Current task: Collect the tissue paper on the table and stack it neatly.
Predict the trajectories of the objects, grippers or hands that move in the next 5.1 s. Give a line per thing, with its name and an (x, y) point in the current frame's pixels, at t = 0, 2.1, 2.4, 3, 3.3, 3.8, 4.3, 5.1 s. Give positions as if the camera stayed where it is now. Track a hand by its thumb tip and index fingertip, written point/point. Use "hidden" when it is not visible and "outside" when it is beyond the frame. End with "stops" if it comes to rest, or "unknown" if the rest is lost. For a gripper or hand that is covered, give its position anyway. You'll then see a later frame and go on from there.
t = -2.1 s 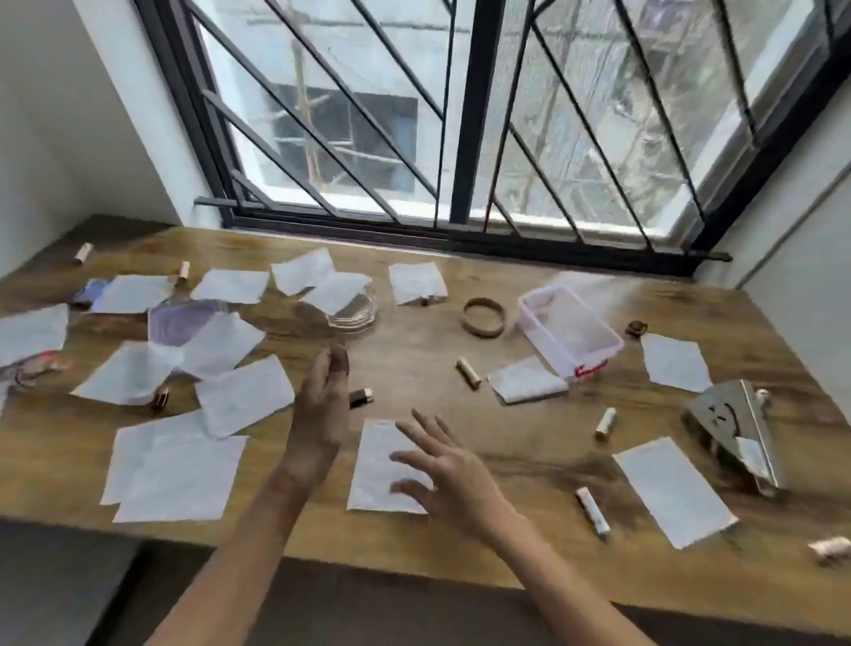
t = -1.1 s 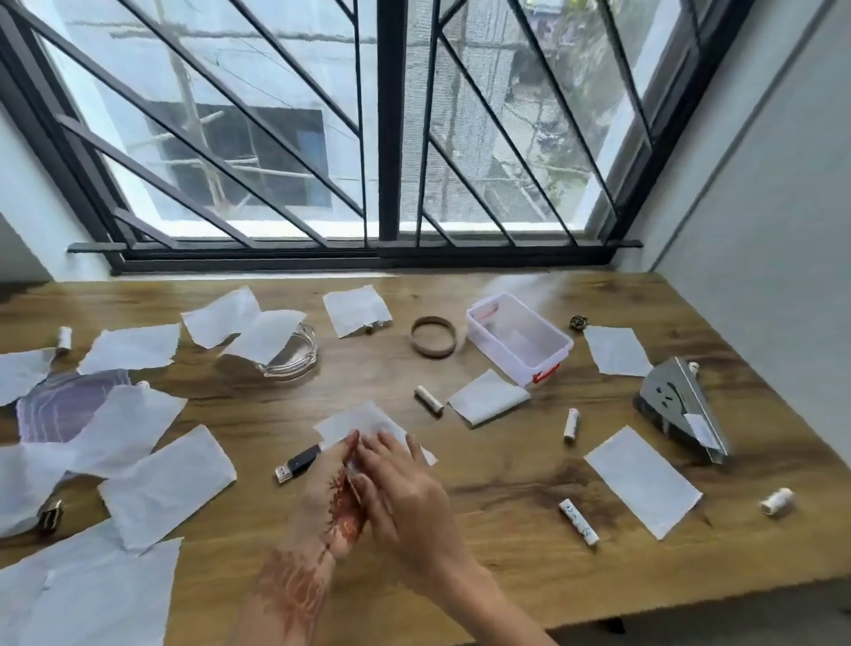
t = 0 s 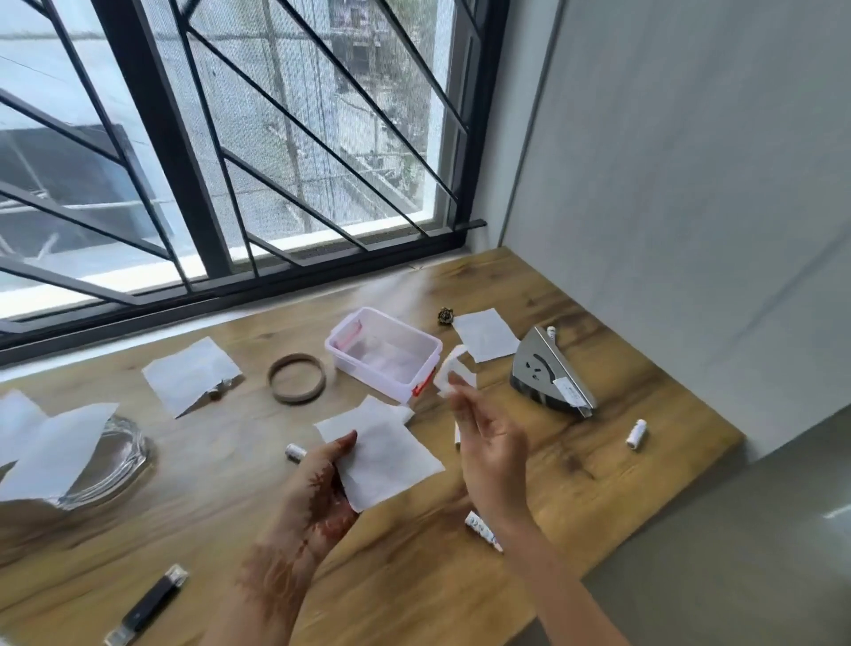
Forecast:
white tissue sheet: (485, 334) (339, 435) (321, 474) (295, 483) (288, 488) hidden hidden hidden
white tissue sheet: (396, 412) (396, 412) (396, 412) (359, 429) (350, 421) (265, 463) (205, 474) (129, 516)
white tissue sheet: (191, 374) (191, 374) (191, 374) (191, 374) (191, 374) (191, 374) (191, 374) (176, 367)
right hand: (451, 395)/(442, 380) (343, 434)/(349, 452) (350, 428)/(339, 435) (377, 394)/(386, 404) (363, 394)/(371, 395) (260, 489)/(264, 487) (195, 475)/(200, 464) (176, 390)/(181, 392)

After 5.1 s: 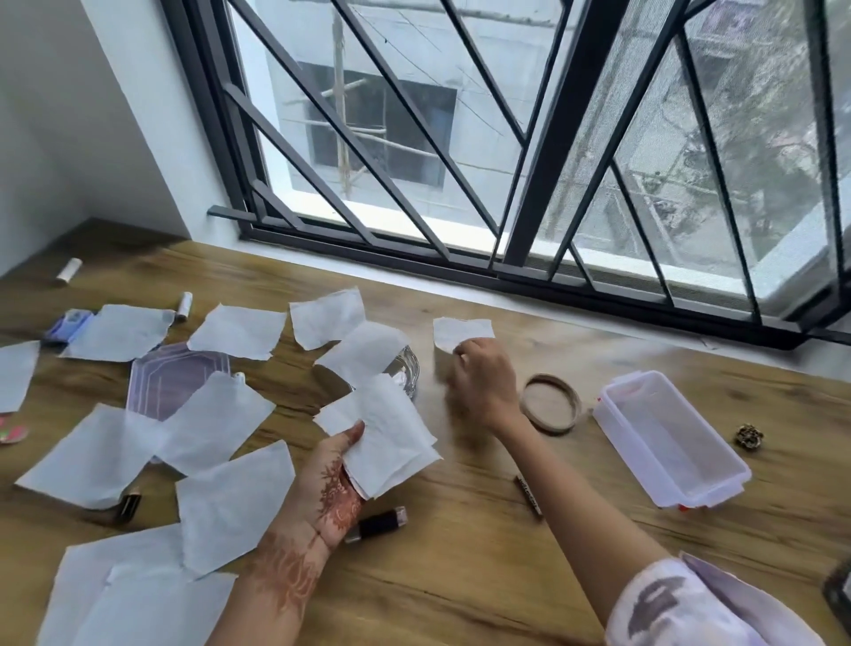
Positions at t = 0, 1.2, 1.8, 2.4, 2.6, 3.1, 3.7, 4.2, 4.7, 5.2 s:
white tissue sheet: (463, 334) (211, 525) (137, 556) hidden hidden hidden hidden hidden hidden hidden
white tissue sheet: (234, 505) (234, 505) (233, 492) (135, 533) (136, 527) (94, 547) outside outside hidden hidden
white tissue sheet: (153, 610) (153, 610) (153, 610) (153, 610) (153, 610) (153, 610) (152, 640) (111, 480) outside outside
white tissue sheet: (100, 566) (100, 566) (100, 566) (100, 566) (100, 566) (100, 566) (100, 566) (100, 566) (100, 566) (200, 557)
left hand: (371, 420)/(395, 432) (191, 519)/(225, 499) (109, 542)/(157, 528) (155, 523)/(203, 508) (109, 510)/(196, 494) (87, 533)/(119, 513) outside/(16, 571) outside/(15, 572) outside outside
right hand: (457, 356)/(457, 358) (293, 453)/(295, 448) (282, 477)/(285, 487) (202, 532)/(145, 476) (166, 580)/(120, 524) (200, 538)/(206, 523) (205, 580)/(206, 584) (107, 488)/(119, 463) outside (185, 574)/(195, 584)

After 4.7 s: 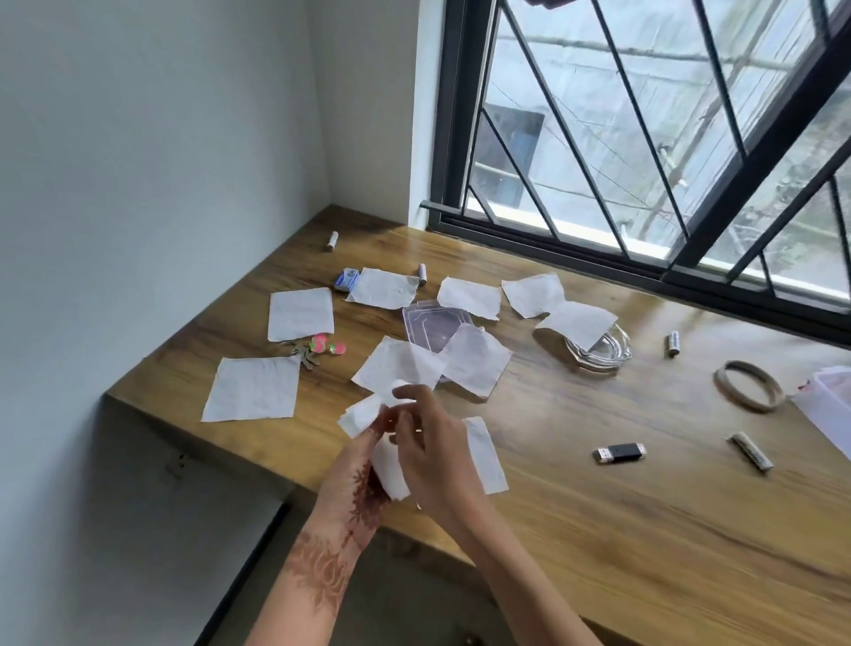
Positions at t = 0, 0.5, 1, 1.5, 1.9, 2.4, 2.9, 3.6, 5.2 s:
white tissue sheet: (387, 437) (372, 432) (367, 438) (358, 444) hidden hidden hidden hidden hidden
white tissue sheet: (480, 456) (455, 462) (448, 458) (461, 431) (381, 418) (344, 403) (364, 385) (366, 380) hidden
white tissue sheet: (473, 360) (473, 360) (473, 360) (473, 360) (473, 360) (473, 360) (472, 358) (475, 316) (341, 383)
white tissue sheet: (398, 366) (398, 366) (398, 366) (398, 366) (398, 366) (398, 366) (398, 366) (398, 366) (419, 351)
left hand: (391, 405)/(425, 417) (373, 410)/(375, 413) (365, 416)/(369, 414) (359, 421)/(365, 421) (360, 413)/(386, 412) (331, 367)/(360, 374) (356, 372)/(362, 365) (357, 366)/(360, 360) (323, 361)/(339, 366)
right hand: (401, 408)/(390, 387) (495, 458)/(504, 465) (477, 452)/(492, 452) (491, 433)/(500, 428) (381, 449)/(382, 390) (371, 394)/(377, 385) (478, 406)/(481, 389) (464, 334)/(465, 334) (433, 345)/(435, 357)

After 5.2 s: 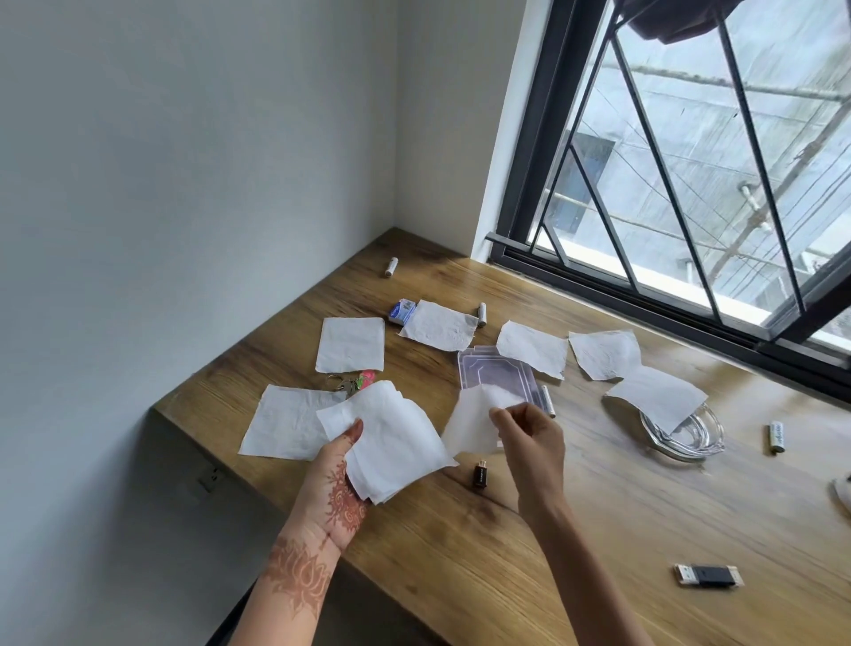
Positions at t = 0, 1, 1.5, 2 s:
white tissue sheet: (477, 417) (327, 452) (289, 429) (255, 408)
white tissue sheet: (351, 344) (351, 344) (325, 342) (292, 339)
left hand: (372, 415)/(389, 425) (305, 434)/(320, 442) unknown
right hand: (493, 411)/(495, 427) (357, 411)/(353, 400) unknown

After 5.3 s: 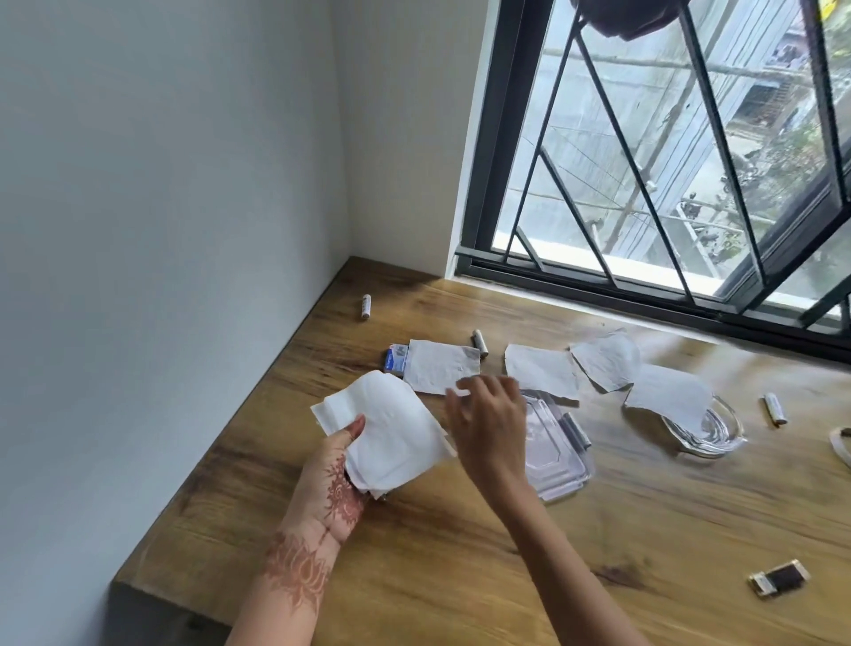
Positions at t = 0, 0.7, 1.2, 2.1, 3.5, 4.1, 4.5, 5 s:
white tissue sheet: (441, 366) (441, 362) (441, 399) (463, 405) hidden hidden hidden hidden
white tissue sheet: (541, 370) (541, 370) (541, 370) (541, 370) (482, 415) (494, 408) (514, 417) hidden
white tissue sheet: (606, 360) (606, 360) (606, 360) (606, 360) (606, 360) (602, 355) (603, 371) (559, 418)
left hand: (373, 413)/(381, 417) (376, 401)/(378, 406) (420, 394)/(439, 394) (450, 385)/(454, 383) (483, 391)/(497, 395) (490, 381)/(502, 377) (511, 392)/(523, 388) (535, 393)/(570, 408)
right hand: (451, 390)/(460, 388) (473, 362)/(469, 359) (453, 418)/(444, 375) (519, 387)/(526, 362) (532, 397)/(522, 386) (614, 381)/(609, 391) (590, 362)/(588, 359) (540, 446)/(528, 427)

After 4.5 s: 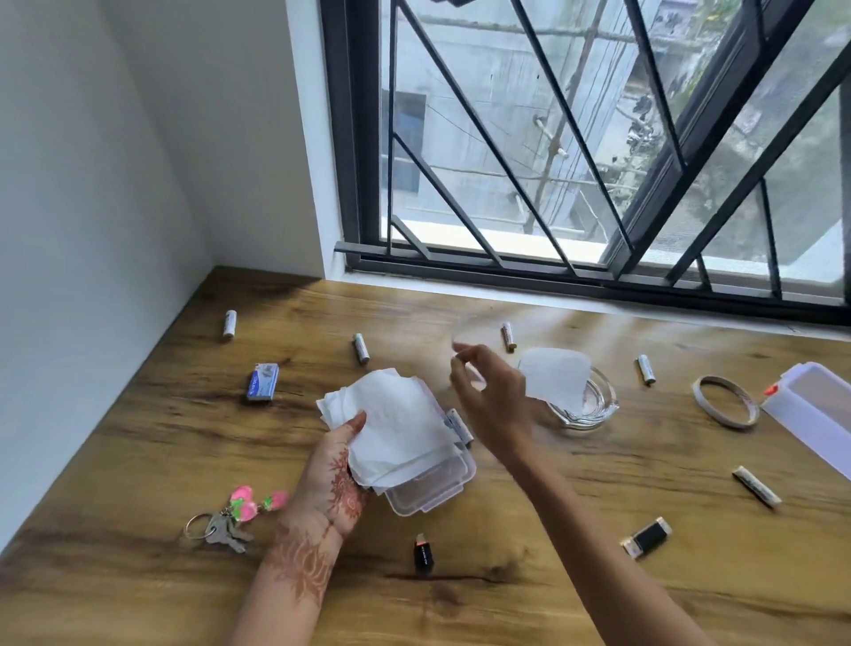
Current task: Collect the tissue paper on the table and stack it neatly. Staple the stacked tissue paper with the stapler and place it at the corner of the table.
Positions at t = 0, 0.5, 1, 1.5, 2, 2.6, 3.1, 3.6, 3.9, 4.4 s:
white tissue sheet: (469, 366) (421, 431) (430, 438) (432, 439) hidden hidden hidden hidden hidden hidden
white tissue sheet: (555, 377) (555, 377) (551, 372) (512, 352) (437, 440) (449, 470) (660, 503) outside outside outside
left hand: (371, 408)/(383, 401) (391, 406)/(428, 417) (403, 415)/(418, 409) (408, 418)/(422, 411) (382, 417)/(437, 429) (447, 448)/(469, 444) (625, 467)/(684, 486) outside outside outside
right hand: (454, 361)/(452, 357) (392, 468)/(384, 447) (534, 422)/(543, 393) (518, 363)/(511, 382) (390, 436)/(392, 443) (483, 466)/(477, 426) (729, 485)/(709, 457) outside outside outside

